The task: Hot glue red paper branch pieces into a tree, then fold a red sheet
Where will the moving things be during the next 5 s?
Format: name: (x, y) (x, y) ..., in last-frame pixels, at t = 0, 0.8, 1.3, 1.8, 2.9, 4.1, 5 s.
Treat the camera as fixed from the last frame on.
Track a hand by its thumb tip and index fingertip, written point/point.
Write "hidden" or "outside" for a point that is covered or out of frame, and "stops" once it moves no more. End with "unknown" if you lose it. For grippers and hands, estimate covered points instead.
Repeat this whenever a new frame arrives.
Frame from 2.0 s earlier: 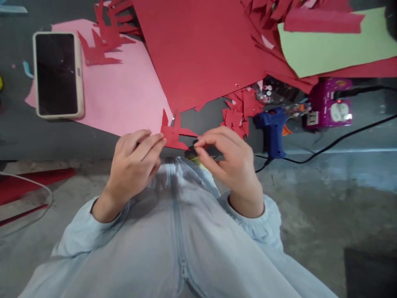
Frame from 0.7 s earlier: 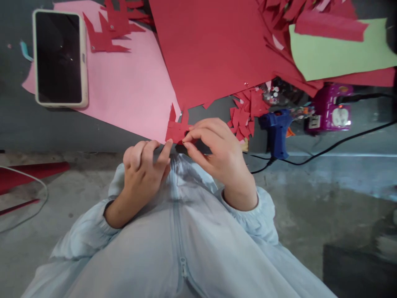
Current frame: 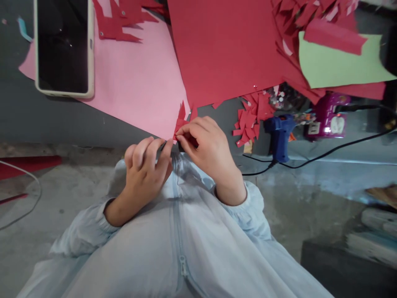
red paper branch piece: (184, 123) (184, 123) (186, 126) (187, 127) (192, 130) (203, 125) (203, 125)
left hand: (168, 161)/(173, 142) (169, 159)/(176, 143) (168, 160)/(177, 143) (168, 160)/(176, 141) (176, 152)/(179, 137) (176, 154)/(178, 138) (184, 168)/(191, 158)
right hand: (179, 135)/(178, 139) (182, 134)/(176, 141) (190, 142)/(177, 140) (192, 140)/(182, 137) (211, 141)/(198, 130) stops

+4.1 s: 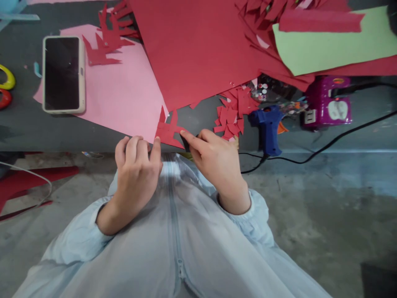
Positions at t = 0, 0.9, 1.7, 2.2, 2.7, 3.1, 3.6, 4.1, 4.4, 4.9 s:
blue hot glue gun: (270, 121) (270, 121) (270, 121) (270, 113) (270, 117) (270, 122) (249, 140) (216, 151) (204, 156) (202, 156)
left hand: (157, 156)/(159, 140) (165, 168)/(173, 158) (166, 157)/(171, 139) (186, 165)/(196, 154) (193, 171)/(201, 160) (192, 171)/(201, 161) (197, 161)/(207, 155) (202, 158)/(200, 148) (193, 164)/(190, 153) (197, 167)/(180, 167)
right hand: (192, 142)/(181, 132) (191, 142)/(181, 132) (242, 132)/(244, 136) (259, 130)/(272, 128) (266, 134)/(270, 132) (268, 140)/(276, 130) (243, 161)/(267, 142) (219, 174)/(235, 151) (205, 175)/(227, 145) (210, 167)/(207, 154)

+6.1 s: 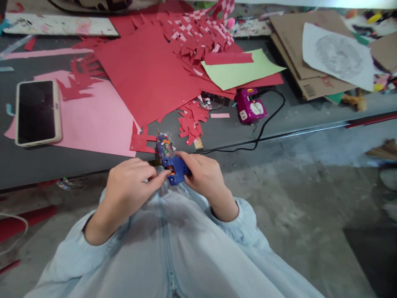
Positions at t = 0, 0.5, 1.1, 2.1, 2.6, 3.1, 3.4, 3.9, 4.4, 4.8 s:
blue hot glue gun: (171, 161) (170, 165) (172, 163) (200, 151) (200, 150) (198, 150) stops
left hand: (167, 170)/(150, 185) (169, 177)/(151, 199) (169, 177)/(150, 197) (143, 157)/(141, 152) (148, 155)/(141, 153) (146, 153)/(142, 151) (149, 154)/(142, 151) (144, 148)/(142, 151) (145, 146)/(146, 151) (154, 152)/(145, 151)
right hand: (179, 167)/(175, 155) (183, 170)/(174, 150) (183, 171)/(174, 151) (193, 167)/(191, 161) (193, 164)/(191, 161) (191, 164)/(190, 162) (193, 165)/(191, 164) stops

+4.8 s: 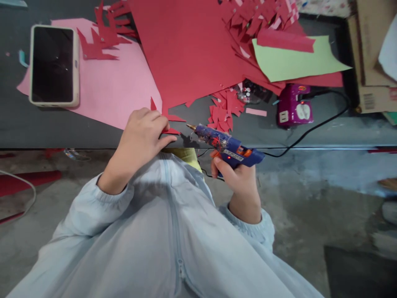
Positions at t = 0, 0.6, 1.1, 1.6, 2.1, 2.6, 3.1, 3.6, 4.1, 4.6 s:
blue hot glue gun: (226, 146) (223, 145) (211, 139) (197, 134) (197, 132) (197, 132) (193, 129) (207, 129) (191, 121) (184, 125)
red paper branch piece: (165, 119) (165, 115) (163, 105) (159, 98) (158, 95) (156, 94) (155, 96) (155, 95) (152, 96) (150, 92)
left hand: (174, 136)/(164, 134) (172, 127)/(167, 130) (167, 113)/(163, 119) (164, 111)/(159, 118) (160, 108)/(158, 118) (159, 107)/(156, 122) (158, 109)/(156, 119) (160, 109)/(157, 119) (176, 129)/(160, 124) (176, 127)/(160, 126)
right hand: (215, 160)/(213, 159) (213, 160)/(212, 162) (203, 153)/(206, 158) (193, 146)/(201, 154) (195, 144)/(203, 152) (195, 145)/(204, 151) (192, 141)/(201, 149) (201, 140)/(204, 141) (195, 128)/(195, 119) (187, 130)/(190, 125)

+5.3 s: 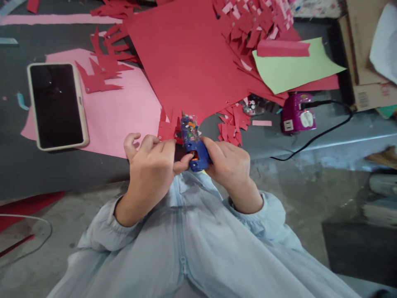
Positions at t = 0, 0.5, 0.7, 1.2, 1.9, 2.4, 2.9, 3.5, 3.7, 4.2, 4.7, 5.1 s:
blue hot glue gun: (194, 145) (198, 144) (215, 140) (232, 147) (213, 150) (215, 151) (212, 151) (220, 151) (223, 149) (206, 141) (198, 142) (196, 141)
left hand: (192, 152)/(176, 147) (193, 154)/(174, 148) (187, 152)/(175, 148) (187, 144)/(178, 146) (176, 135)/(172, 142) (174, 134)/(171, 142) (175, 134)/(170, 143) (175, 134)/(170, 142) (176, 135)/(170, 143) (193, 154)/(175, 144) (192, 152)/(176, 144) (191, 148)/(173, 143)
right hand: (201, 152)/(198, 139) (201, 153)/(201, 141) (215, 152)/(214, 143) (220, 158)/(228, 166) (204, 160)/(217, 173) (205, 161)/(216, 174) (204, 160)/(211, 168) (209, 159)/(218, 167) (210, 157)/(217, 151) (208, 151)/(208, 137) (201, 153)/(200, 136) (202, 151)/(197, 133)

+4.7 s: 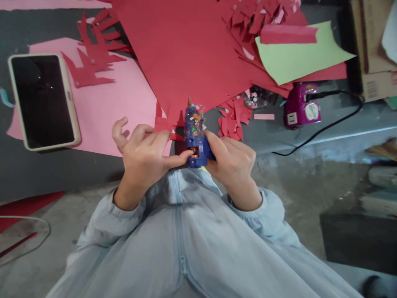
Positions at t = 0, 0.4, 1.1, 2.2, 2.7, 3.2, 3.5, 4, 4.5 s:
blue hot glue gun: (196, 138) (195, 137) (218, 133) (216, 148) (212, 147) (216, 150) (213, 148) (216, 150) (210, 146)
left hand: (190, 150)/(173, 141) (189, 145)/(170, 140) (183, 142)/(171, 137) (171, 133)/(167, 140) stops
right hand: (199, 150)/(199, 132) (200, 148)/(195, 129) (218, 145)/(219, 134) (206, 160)/(221, 170) (204, 159)/(223, 172) (205, 161)/(218, 168) (204, 161)/(216, 168) (206, 161)/(220, 169) (205, 159)/(220, 168)

